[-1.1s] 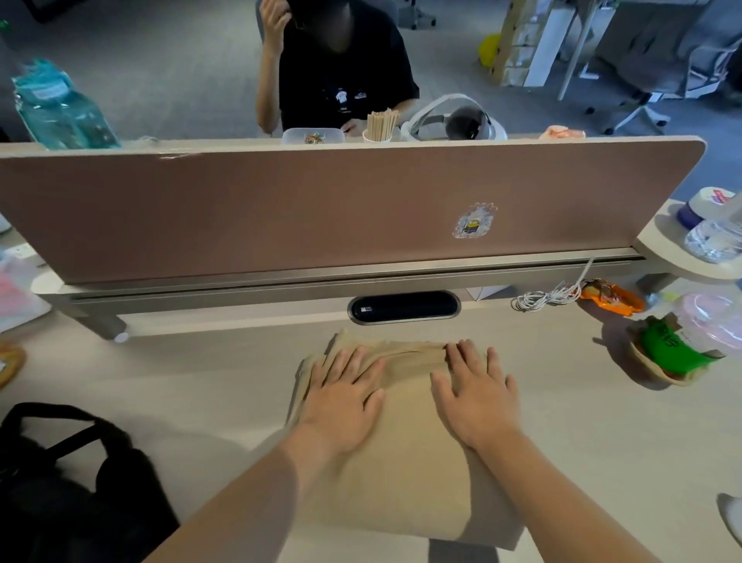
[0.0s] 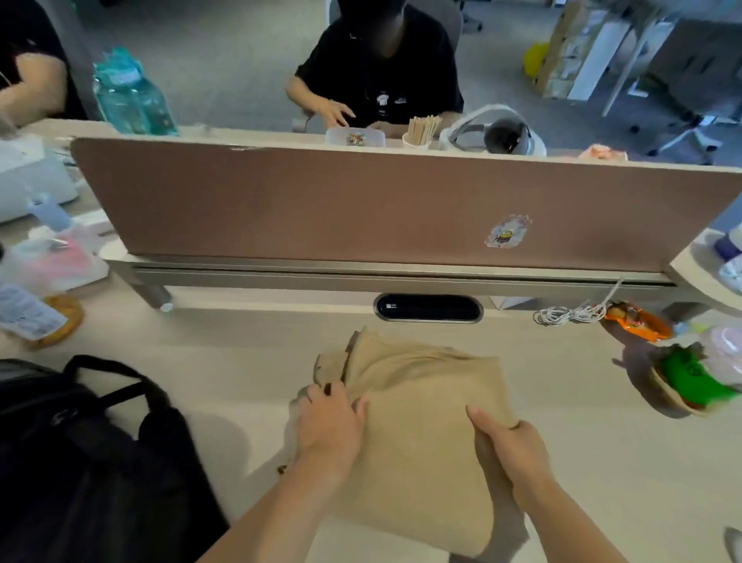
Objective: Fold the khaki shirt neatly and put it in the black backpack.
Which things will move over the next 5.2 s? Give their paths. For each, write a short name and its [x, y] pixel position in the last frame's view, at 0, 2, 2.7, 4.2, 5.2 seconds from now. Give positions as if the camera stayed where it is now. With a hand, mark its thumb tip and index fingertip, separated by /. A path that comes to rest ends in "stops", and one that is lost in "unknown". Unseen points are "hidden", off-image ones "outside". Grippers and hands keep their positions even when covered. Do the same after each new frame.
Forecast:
khaki shirt: [415, 435] outside outside outside outside
black backpack: [93, 476] outside outside outside outside
left hand: [362, 392]/[335, 386] outside outside outside [17, 520]/[46, 440]
right hand: [465, 413]/[482, 430] outside outside [35, 546]/[105, 514] [147, 477]/[167, 467]

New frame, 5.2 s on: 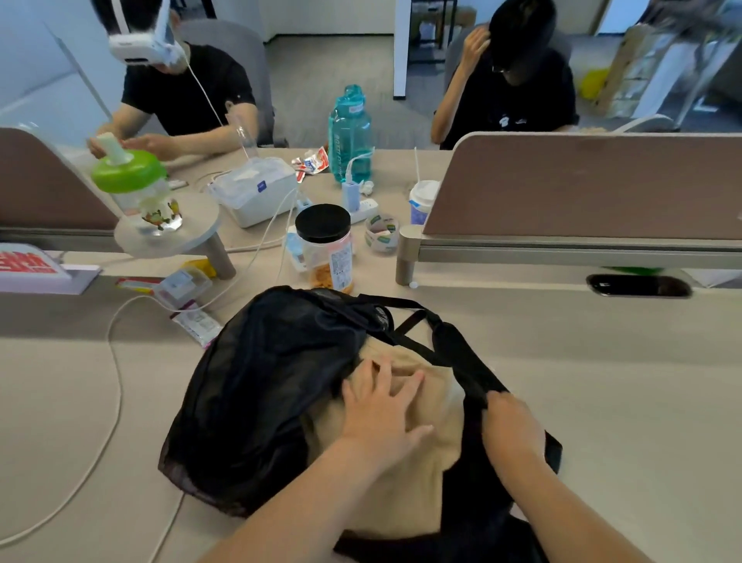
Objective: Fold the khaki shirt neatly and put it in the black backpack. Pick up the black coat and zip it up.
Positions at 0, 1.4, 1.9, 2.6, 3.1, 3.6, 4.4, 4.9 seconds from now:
khaki shirt: [400, 459] [427, 410] stops
black backpack: [319, 418] [325, 383] [348, 382] stops
left hand: [432, 419]/[421, 366] [620, 422]/[610, 414] unknown
right hand: [485, 404]/[488, 399] outside unknown

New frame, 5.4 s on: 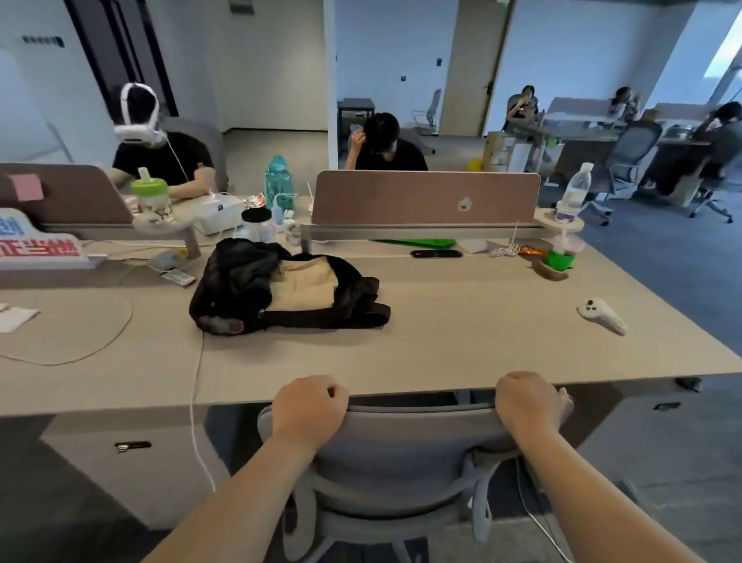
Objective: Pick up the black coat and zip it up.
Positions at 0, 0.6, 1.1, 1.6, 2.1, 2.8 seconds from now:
grey office chair: [400, 464] [405, 437] [391, 405] [361, 389] hidden hidden
left hand: [338, 381]/[330, 407] [351, 365]/[341, 389] [331, 340]/[322, 360] [317, 327]/[312, 341] outside unknown
right hand: [518, 392]/[503, 407] [517, 360]/[506, 377] [490, 341]/[480, 357] [465, 329]/[462, 340] outside unknown

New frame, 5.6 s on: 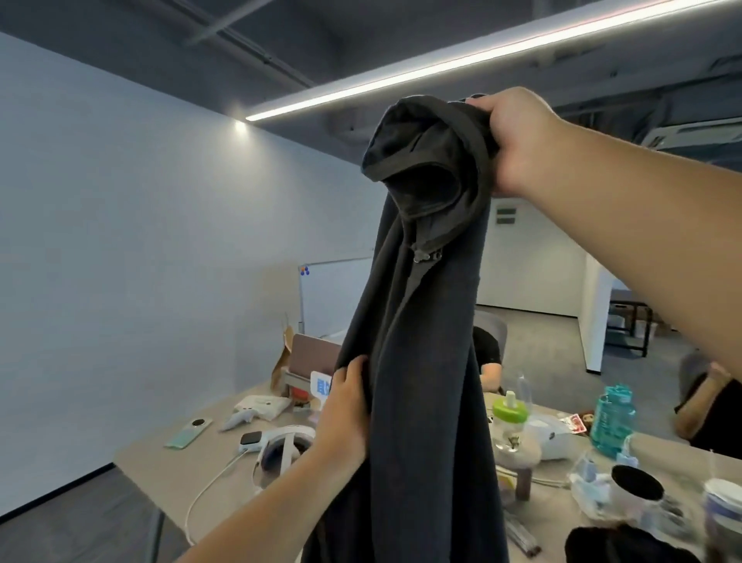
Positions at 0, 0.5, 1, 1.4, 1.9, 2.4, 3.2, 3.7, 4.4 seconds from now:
black zip-up coat: [423, 348] [355, 433] [283, 395] [271, 411] [294, 435] [311, 456] [399, 476] outside [402, 536]
left hand: [390, 385]/[375, 361] [280, 256]/[299, 259] [278, 221]/[310, 220] [169, 226]/[178, 230] [148, 296]/[139, 314] [188, 334]/[188, 361] [363, 352]/[369, 355] outside [331, 500]/[330, 479]
right hand: [463, 117]/[447, 115] [568, 350]/[572, 368] [335, 308]/[336, 313] [370, 327]/[375, 325] [428, 329]/[426, 334] [425, 331]/[432, 337] [440, 358]/[440, 355] outside [446, 542]/[452, 539]

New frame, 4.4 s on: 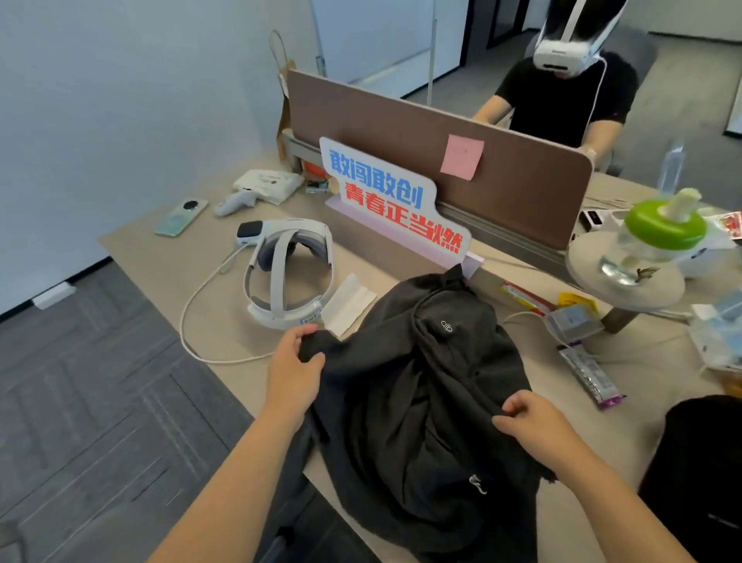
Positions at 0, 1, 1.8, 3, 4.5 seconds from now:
black zip-up coat: [427, 412] [365, 342] [392, 302] [439, 334] [424, 351]
left hand: [323, 354]/[321, 327] [331, 248]/[330, 229] [434, 186]/[446, 179] [545, 204]/[563, 202] [551, 250]/[577, 249]
right hand: [493, 421]/[504, 420] [373, 306]/[372, 321] [434, 194]/[428, 171] [575, 240]/[633, 167] [580, 226]/[537, 238]

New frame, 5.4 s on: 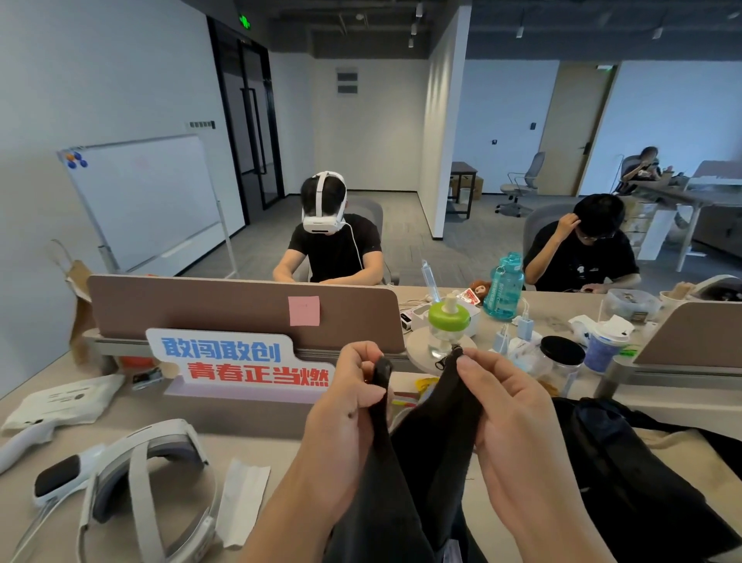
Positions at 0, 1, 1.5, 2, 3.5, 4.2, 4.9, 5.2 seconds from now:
black zip-up coat: [415, 493] [418, 476] [421, 481] [425, 499] [430, 510] [426, 510] [418, 515] [417, 521]
left hand: [404, 387]/[389, 359] [418, 357]/[421, 345] [414, 357]/[419, 350] [430, 379]/[437, 368] [437, 377]/[444, 369] [429, 382]/[435, 374] [422, 381]/[431, 380] [422, 385]/[430, 384]
right hand: [454, 361]/[448, 351] [440, 355]/[437, 347] [463, 358]/[447, 353] [480, 360]/[456, 347] [465, 366]/[459, 357] [450, 364]/[452, 357] [444, 372]/[445, 368] [448, 373]/[453, 369]

